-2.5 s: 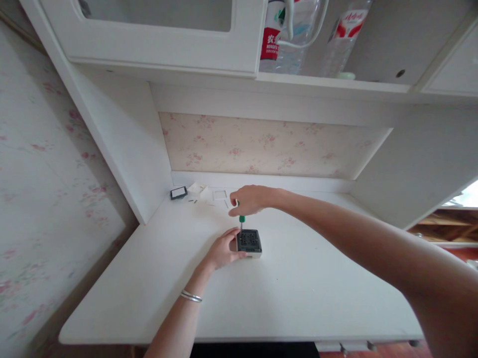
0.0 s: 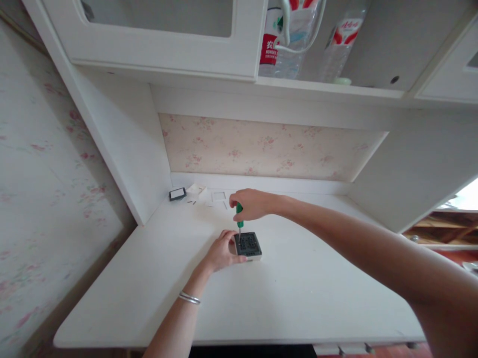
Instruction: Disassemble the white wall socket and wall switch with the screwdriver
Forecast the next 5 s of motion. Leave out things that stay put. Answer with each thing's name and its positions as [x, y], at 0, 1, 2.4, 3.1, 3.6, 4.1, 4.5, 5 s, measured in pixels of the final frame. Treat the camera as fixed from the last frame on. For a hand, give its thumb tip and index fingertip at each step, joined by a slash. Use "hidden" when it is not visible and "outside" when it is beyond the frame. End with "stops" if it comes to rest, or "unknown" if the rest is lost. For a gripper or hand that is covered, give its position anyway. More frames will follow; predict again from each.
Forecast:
green-handled screwdriver: [240, 219] [264, 220] [259, 231] [261, 227] [259, 222] [260, 227] [258, 221] [259, 218]
right hand: [237, 219]/[234, 210] [265, 210]/[263, 213] [251, 223]/[256, 222] [259, 217]/[259, 216] [253, 212]/[254, 210] [259, 228]/[256, 227] [252, 213]/[251, 211] [252, 208]/[251, 205]

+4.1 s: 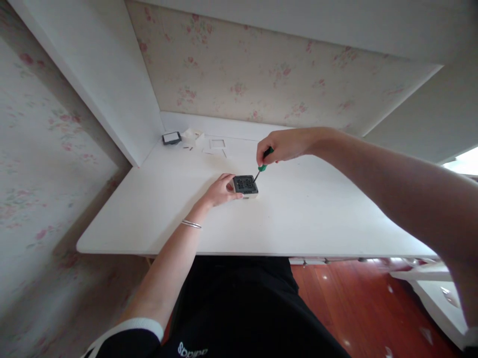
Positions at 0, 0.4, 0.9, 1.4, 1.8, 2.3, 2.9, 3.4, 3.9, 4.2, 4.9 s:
green-handled screwdriver: [263, 166] [259, 160] [259, 158] [255, 158] [256, 158] [255, 155] [256, 155] [254, 156] [252, 154] [256, 153] [252, 151]
right hand: [262, 166]/[259, 167] [255, 153]/[254, 152] [255, 148]/[254, 146] [258, 153]/[250, 150] [256, 152]/[251, 151] [252, 153]/[255, 150] [255, 155]/[253, 148] [257, 157]/[252, 149] [253, 148]/[257, 148] [258, 150]/[259, 149] [254, 154]/[253, 149]

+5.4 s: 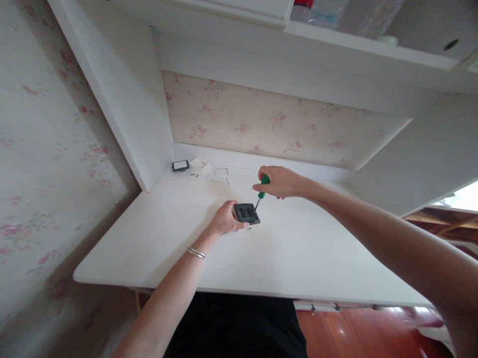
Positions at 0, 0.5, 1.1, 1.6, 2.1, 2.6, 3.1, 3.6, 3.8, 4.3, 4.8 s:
green-handled screwdriver: [262, 193] [265, 192] [278, 181] [270, 213] [270, 212] [274, 210] stops
left hand: [248, 225]/[240, 205] [248, 223]/[241, 207] [245, 216]/[236, 198] [246, 216]/[235, 197] [247, 218]/[238, 199] [249, 219]/[239, 199] [251, 221]/[242, 199] [246, 211]/[244, 202] stops
right hand: [259, 187]/[261, 184] [275, 187]/[268, 190] [292, 185]/[287, 180] [277, 224]/[275, 217] [279, 217]/[279, 217] [259, 209]/[255, 205] [264, 212]/[258, 208] stops

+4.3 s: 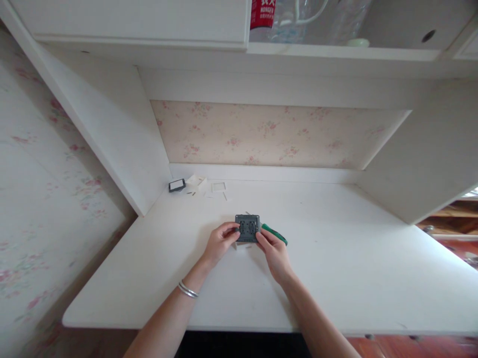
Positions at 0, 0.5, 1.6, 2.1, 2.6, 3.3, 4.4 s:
dark gray socket module: [247, 228] [246, 229] [249, 227] [249, 227] [250, 229] [257, 227] [260, 222]
left hand: [240, 233]/[240, 226] [239, 232]/[240, 228] [233, 224]/[233, 223] [241, 232]/[242, 232] [242, 233]/[244, 231] [263, 228]/[264, 225] [242, 207]/[242, 208]
right hand: [259, 234]/[254, 227] [258, 235]/[254, 228] [261, 233]/[257, 226] [261, 233]/[257, 224] [263, 233]/[261, 224] [265, 234]/[262, 224] [272, 230]/[268, 227]

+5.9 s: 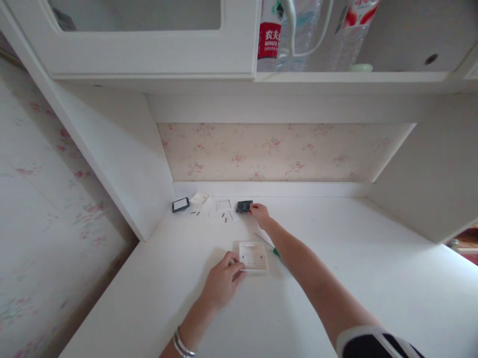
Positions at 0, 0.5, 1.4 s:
white square mounting box: [253, 257] [231, 239] [208, 222]
left hand: [244, 273]/[246, 271] [225, 255]/[228, 256] [199, 237]/[200, 225]

